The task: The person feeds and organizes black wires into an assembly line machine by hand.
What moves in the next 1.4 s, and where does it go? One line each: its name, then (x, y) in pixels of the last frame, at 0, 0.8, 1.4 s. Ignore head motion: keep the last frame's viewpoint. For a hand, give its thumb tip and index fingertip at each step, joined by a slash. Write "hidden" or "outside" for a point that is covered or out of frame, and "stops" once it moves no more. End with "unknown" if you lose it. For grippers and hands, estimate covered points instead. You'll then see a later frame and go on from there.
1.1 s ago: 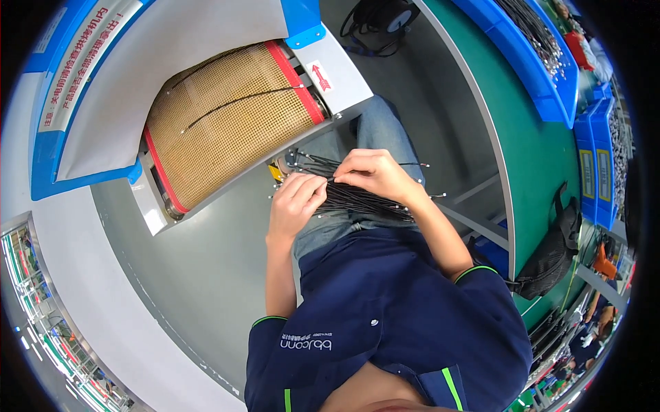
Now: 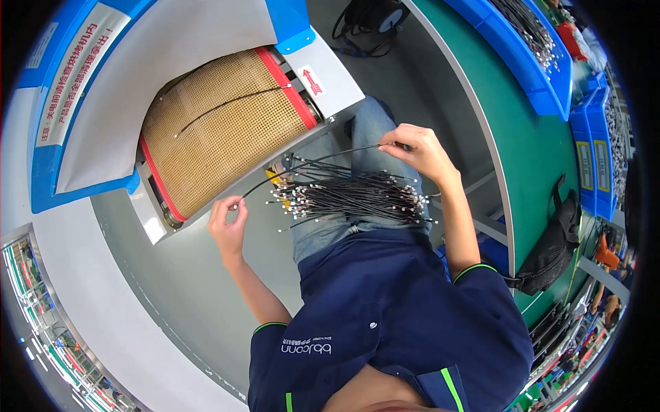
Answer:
black wire with metal ends: (306, 163) (293, 166) (294, 172)
left hand: (242, 200)/(238, 198) (233, 211)/(230, 208) (232, 214)/(228, 210)
right hand: (384, 148)/(383, 141) (378, 145)/(367, 133) (380, 150)/(371, 140)

